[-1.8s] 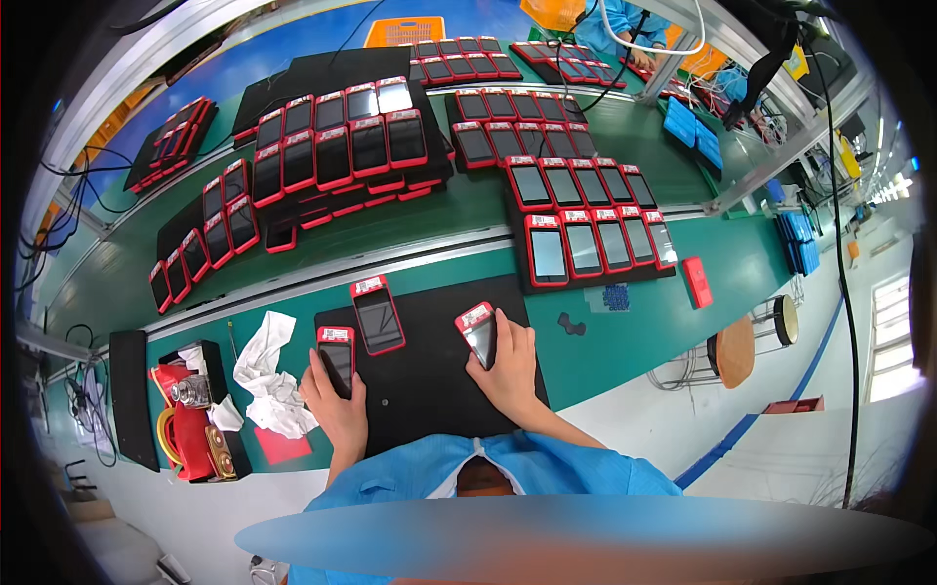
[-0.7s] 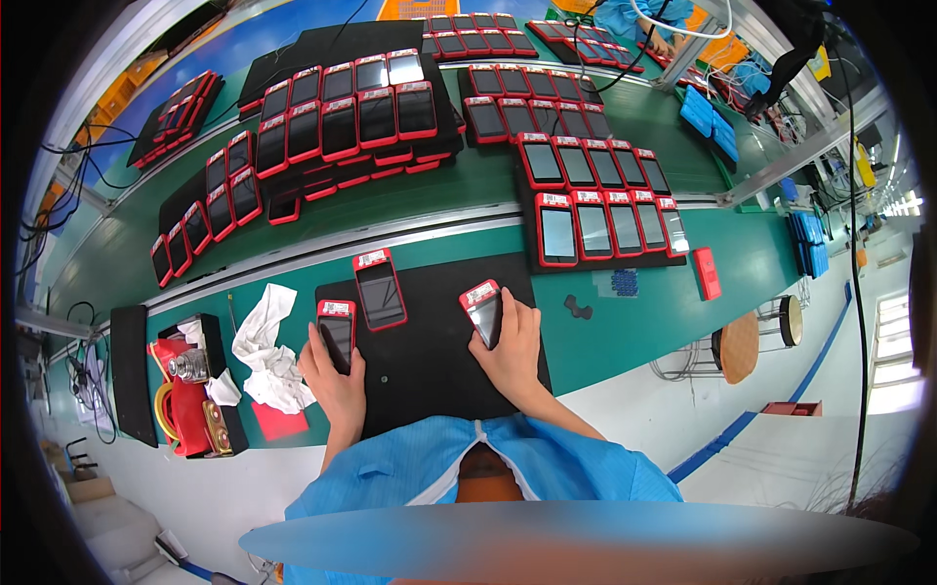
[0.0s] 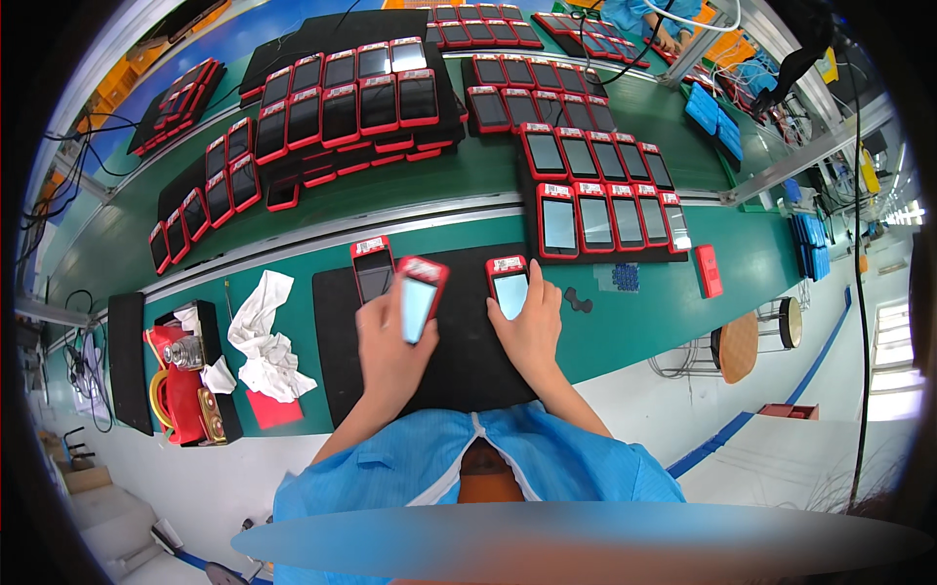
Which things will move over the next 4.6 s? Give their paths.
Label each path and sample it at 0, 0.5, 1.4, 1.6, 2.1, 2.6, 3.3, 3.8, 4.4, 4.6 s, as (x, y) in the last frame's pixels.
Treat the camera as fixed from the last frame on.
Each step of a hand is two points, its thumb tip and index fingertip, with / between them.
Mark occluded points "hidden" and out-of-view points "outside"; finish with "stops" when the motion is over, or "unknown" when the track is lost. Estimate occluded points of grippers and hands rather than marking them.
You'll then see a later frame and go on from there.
red handheld terminal: (419, 300) (453, 293) stops
red handheld terminal: (373, 272) (372, 272) (376, 292) (387, 285) (403, 282) (403, 283) (401, 284) (403, 286) (263, 237) (173, 185)
left hand: (428, 328)/(400, 276) (394, 280)/(357, 238) (391, 310)/(355, 275) (401, 305)/(366, 267) (415, 301)/(383, 261) (414, 300)/(383, 260) (413, 301)/(384, 260) (417, 306)/(388, 262) (270, 263)/(224, 226) (182, 188)/(152, 190)
right hand: (495, 304)/(535, 263) (520, 316)/(544, 280) (531, 332)/(543, 308) (530, 332)/(539, 309) (529, 332)/(540, 309) (530, 332)/(539, 309) (529, 332)/(538, 310) (528, 331)/(537, 309) (539, 329)/(545, 307) (539, 328)/(544, 307)

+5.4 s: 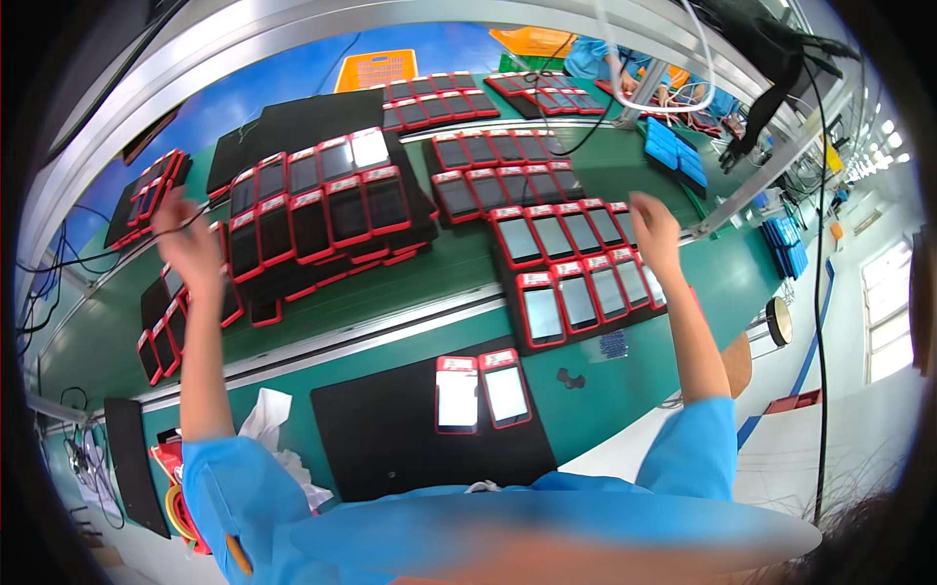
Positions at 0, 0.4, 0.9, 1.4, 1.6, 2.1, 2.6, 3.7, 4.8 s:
black tray of red terminals: (504, 170) (504, 170) (479, 170) (488, 162) (521, 146) (500, 220) (306, 217) (307, 206) (307, 206)
red handheld terminal: (455, 196) (455, 196) (422, 206) (433, 182) (465, 163) (408, 266) (232, 281) (235, 255) (373, 469)
red handheld terminal: (567, 180) (567, 180) (543, 179) (553, 163) (593, 152) (600, 241) (398, 211) (396, 193) (437, 468)
red handheld terminal: (489, 190) (489, 190) (453, 196) (468, 182) (502, 166) (464, 269) (270, 274) (266, 261) (266, 261)
red handheld terminal: (543, 183) (543, 183) (516, 185) (529, 173) (565, 160) (556, 254) (355, 238) (347, 231) (347, 231)
red handheld terminal: (517, 186) (517, 186) (485, 190) (499, 180) (535, 166) (511, 265) (313, 260) (305, 247) (305, 247)
red handheld terminal: (451, 152) (451, 152) (416, 153) (434, 137) (467, 115) (420, 186) (230, 209) (239, 202) (239, 202)
red handheld terminal: (479, 148) (479, 148) (444, 150) (459, 139) (495, 117) (462, 187) (269, 196) (271, 187) (271, 187)
red handheld terminal: (553, 145) (553, 145) (526, 142) (536, 131) (576, 114) (583, 173) (384, 143) (382, 152) (382, 152)
left hand: (191, 198)/(183, 187) (344, 196)/(324, 178) (403, 180)/(399, 182) (413, 151)/(409, 153) (444, 128)/(438, 134) (378, 215)/(385, 221) (204, 233)/(210, 237) (252, 286)/(212, 246) (384, 498)/(349, 467)
right hand: (635, 211)/(635, 194) (576, 162)/(574, 162) (548, 170)/(544, 179) (548, 147)/(559, 153) (588, 132)/(598, 142) (604, 206)/(601, 222) (408, 168)/(418, 180) (388, 211)/(418, 183) (443, 484)/(446, 439)

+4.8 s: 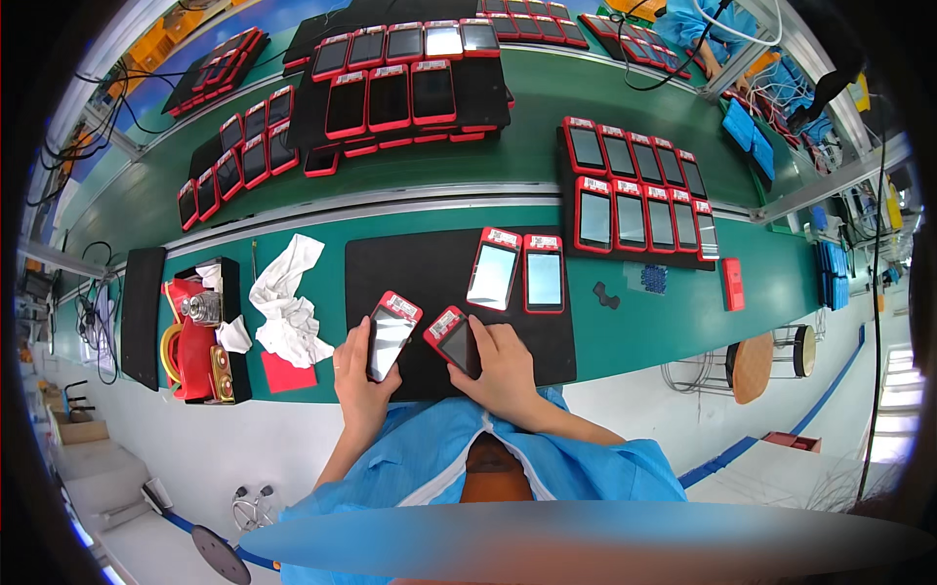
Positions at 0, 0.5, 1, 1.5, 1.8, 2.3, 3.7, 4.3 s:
red handheld terminal: (389, 336) (393, 336) (393, 336) (395, 336) (397, 334) (370, 312) (409, 268) (414, 274)
red handheld terminal: (455, 342) (456, 339) (455, 337) (446, 333) (447, 332) (428, 297) (470, 262) (229, 169)
left hand: (390, 367)/(366, 320) (398, 367)/(374, 320) (397, 367)/(374, 320) (397, 368)/(374, 321) (398, 366)/(374, 319) (385, 341)/(351, 297) (449, 316)/(467, 230) (232, 207)/(241, 125)
right hand: (454, 366)/(472, 317) (453, 366)/(466, 321) (453, 364)/(466, 322) (451, 364)/(466, 322) (452, 361)/(468, 320) (426, 323)/(453, 277) (534, 317)/(573, 268) (542, 320)/(573, 271)

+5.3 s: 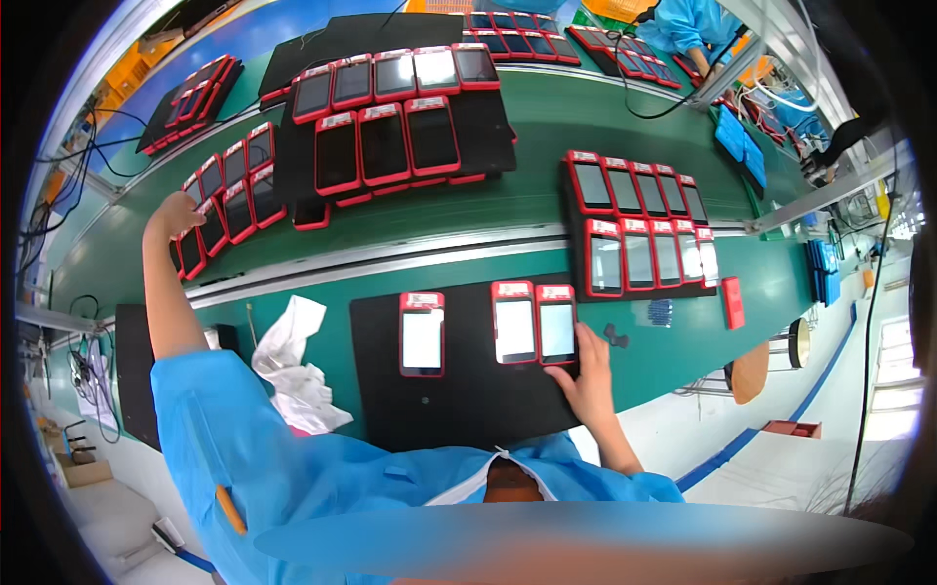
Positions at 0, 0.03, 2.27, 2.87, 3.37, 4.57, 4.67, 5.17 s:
black tray of red terminals: (644, 224) (644, 224) (684, 132) (658, 127) stops
red handheld terminal: (193, 193) (215, 183) (196, 190) stops
red handheld terminal: (337, 154) (337, 154) (337, 154) (349, 155) (343, 144) (375, 218) (389, 233) (392, 268)
red handheld terminal: (432, 136) (432, 136) (432, 136) (437, 135) (447, 118) (521, 177) (522, 197) (492, 239)
left hand: (185, 226)/(185, 198) (202, 233)/(203, 205) (421, 334)/(401, 288) (366, 185)/(328, 118) (359, 164)/(321, 125) (390, 248)/(335, 199) (403, 264)/(350, 213) (404, 298)/(356, 252)
right hand: (551, 370)/(580, 324) (551, 370)/(581, 325) (671, 173)/(671, 164) (413, 178)/(457, 96) (442, 143)/(474, 104) (513, 207)/(550, 169) (514, 226)/(553, 188) (485, 268)/(523, 231)

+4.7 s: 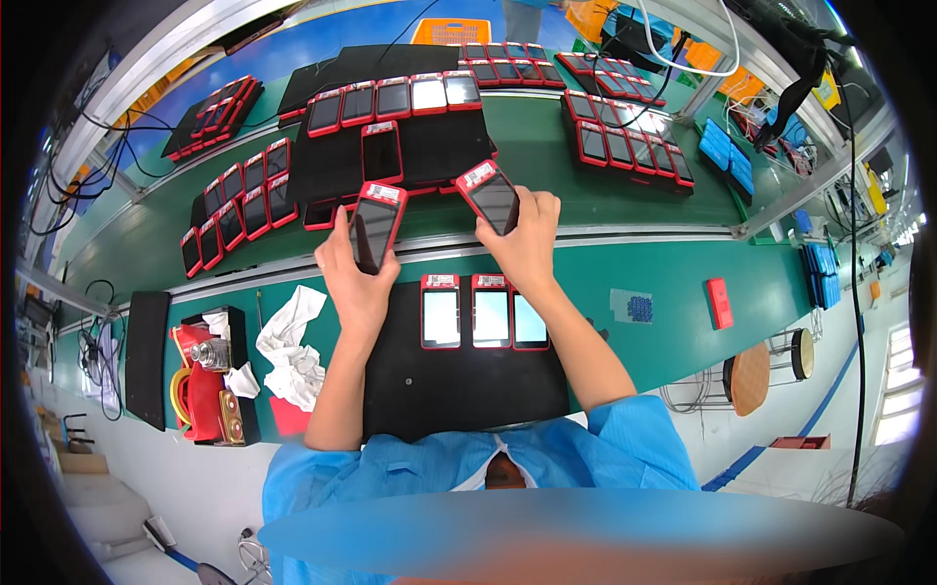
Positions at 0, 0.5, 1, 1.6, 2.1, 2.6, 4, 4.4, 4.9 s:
red handheld terminal: (375, 225) (377, 258) (363, 275) (344, 317) (322, 306) (182, 205) (200, 206) stops
red handheld terminal: (490, 197) (466, 236) (433, 256) (392, 301) (391, 317) (378, 319) (392, 315) stops
red handheld terminal: (381, 152) (381, 152) (381, 152) (381, 152) (381, 152) (381, 152) (465, 161) (564, 324) (542, 391)
red handheld terminal: (325, 113) (325, 113) (325, 113) (325, 113) (325, 113) (325, 113) (333, 113) (333, 109) (348, 314)
left hand: (387, 255)/(343, 207) (389, 286)/(347, 241) (376, 299)/(333, 259) (362, 335)/(319, 303) (342, 324)/(301, 294) (193, 204)/(163, 214) (355, 133)/(318, 101) (344, 118)/(323, 102) (353, 345)/(318, 294)
right hand: (484, 223)/(516, 188) (460, 261)/(492, 226) (428, 282)/(459, 248) (385, 318)/(412, 274) (374, 353)/(397, 299) (393, 368)/(392, 306) (458, 181)/(487, 154) (560, 351)/(571, 320) (537, 411)/(562, 375)

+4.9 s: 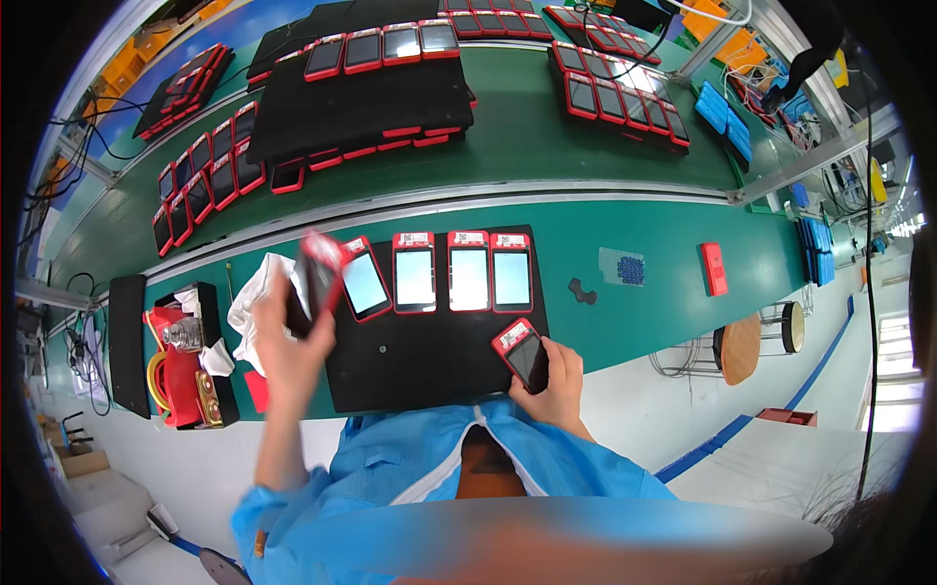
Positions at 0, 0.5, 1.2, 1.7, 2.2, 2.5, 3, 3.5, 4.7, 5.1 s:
red handheld terminal: (315, 281) (402, 356) (408, 356) (442, 350) (447, 346) (449, 352) (474, 350) stops
red handheld terminal: (325, 57) (325, 57) (325, 57) (325, 57) (325, 57) (325, 57) (325, 57) (296, 73) (278, 73) (270, 229)
red handheld terminal: (438, 39) (438, 39) (438, 39) (438, 39) (438, 39) (438, 39) (438, 39) (435, 48) (436, 39) (537, 196)
left hand: (321, 314)/(280, 262) (405, 384)/(387, 342) (410, 384)/(390, 341) (439, 380)/(425, 332) (446, 376)/(430, 328) (449, 401)/(431, 344) (462, 393)/(459, 339) (346, 85)/(313, 54) (284, 83)/(254, 64) (276, 261)/(225, 201)
right hand: (520, 377)/(546, 338) (509, 370)/(536, 330) (508, 368)/(537, 333) (508, 367)/(539, 332) (510, 363)/(542, 327) (513, 385)/(552, 345) (506, 374)/(556, 333) (414, 77)/(455, 43) (423, 50)/(448, 39) (526, 226)/(551, 185)

